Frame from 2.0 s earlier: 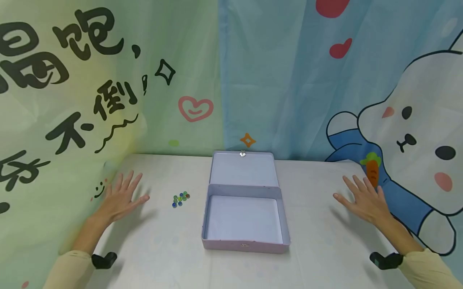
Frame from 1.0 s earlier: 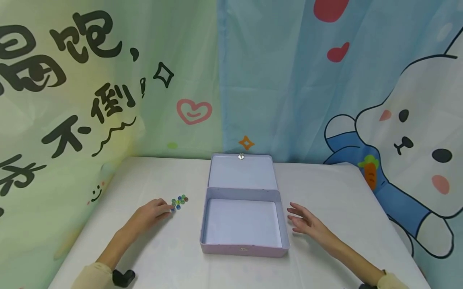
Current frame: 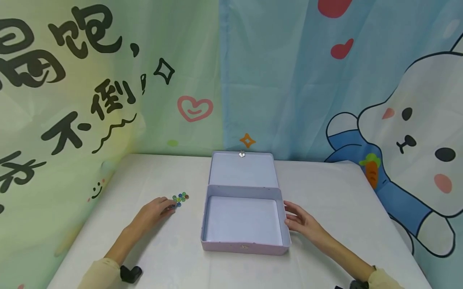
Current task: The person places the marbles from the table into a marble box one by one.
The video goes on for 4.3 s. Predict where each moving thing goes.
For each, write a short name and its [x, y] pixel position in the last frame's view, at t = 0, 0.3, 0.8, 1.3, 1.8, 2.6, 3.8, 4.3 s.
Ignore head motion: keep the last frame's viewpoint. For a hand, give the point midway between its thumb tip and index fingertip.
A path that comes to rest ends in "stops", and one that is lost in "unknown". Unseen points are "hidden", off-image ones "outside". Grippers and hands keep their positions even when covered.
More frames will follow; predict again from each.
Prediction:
dark blue glass marble: [174, 207] [172, 206] [169, 204] [190, 191] [228, 188] [264, 205] [270, 210] [269, 210]
left hand: [182, 207] [181, 206] [179, 204] [197, 193] [233, 189] [269, 206] [275, 211] [275, 212]

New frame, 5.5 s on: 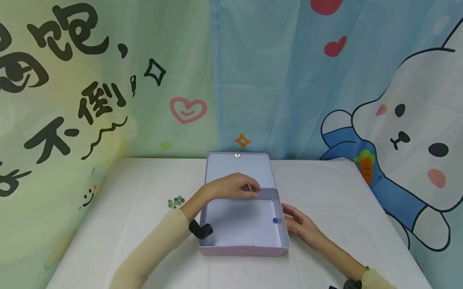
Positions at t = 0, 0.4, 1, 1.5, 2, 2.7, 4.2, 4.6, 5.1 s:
clear green glass marble: [170, 201] [170, 201] [170, 201] [171, 201] [171, 202] [170, 203] [186, 191] [203, 188] [231, 188]
left hand: [263, 194] [216, 188] [177, 196] [178, 199] [178, 200] [176, 202] [193, 192] [208, 189] [235, 189]

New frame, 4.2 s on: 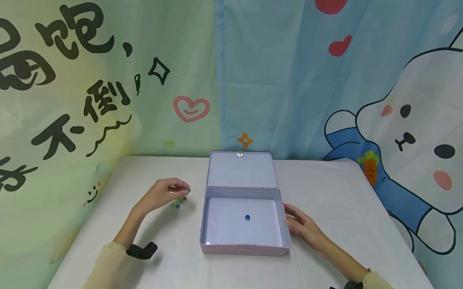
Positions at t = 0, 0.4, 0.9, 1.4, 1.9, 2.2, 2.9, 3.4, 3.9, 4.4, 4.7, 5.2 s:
clear green glass marble: [189, 189] [206, 187] [234, 187] [261, 192] [264, 206] [266, 211] [266, 214] [264, 216] [263, 215] [260, 219] [250, 235] [250, 235]
left hand: [195, 190] [210, 188] [237, 188] [264, 192] [268, 206] [271, 210] [270, 212] [269, 214] [269, 214] [270, 211] [264, 200] [211, 182]

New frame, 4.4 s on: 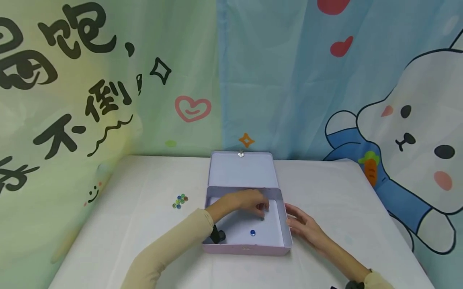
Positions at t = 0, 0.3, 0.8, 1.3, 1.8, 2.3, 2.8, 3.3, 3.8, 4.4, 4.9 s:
clear green glass marble: [263, 218] [254, 234] stops
clear green glass marble: [174, 206] [174, 206] [174, 206] [174, 205] [174, 205] [174, 205] [174, 205] [182, 196] [209, 183] [254, 178] [269, 193]
left hand: [271, 211] [265, 200] [213, 182] [182, 204] [182, 205] [181, 205] [181, 205] [190, 196] [216, 186] [258, 180] [273, 195]

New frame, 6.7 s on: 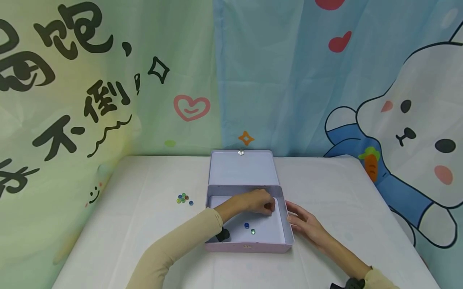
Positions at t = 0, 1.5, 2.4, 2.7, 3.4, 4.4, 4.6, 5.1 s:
clear green glass marble: [271, 213] [254, 231] stops
yellow-green glass marble: [178, 201] [178, 201] [177, 203] [181, 202] [215, 194] [268, 198] [272, 204] [273, 212]
left hand: [276, 211] [185, 202] [185, 204] [188, 201] [221, 194] [273, 199] [276, 204] [275, 212]

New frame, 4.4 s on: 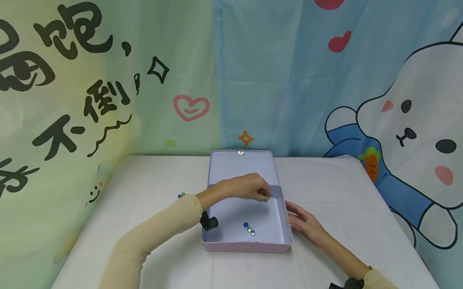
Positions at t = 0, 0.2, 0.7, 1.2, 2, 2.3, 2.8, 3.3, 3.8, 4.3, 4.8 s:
yellow-green glass marble: [266, 198] [271, 204] [271, 212] [274, 213] [271, 216] [254, 228] stops
left hand: [272, 199] [276, 204] [275, 212] [277, 215] [276, 214] [273, 195] [204, 177] [186, 194] [188, 195] [187, 195] [194, 190]

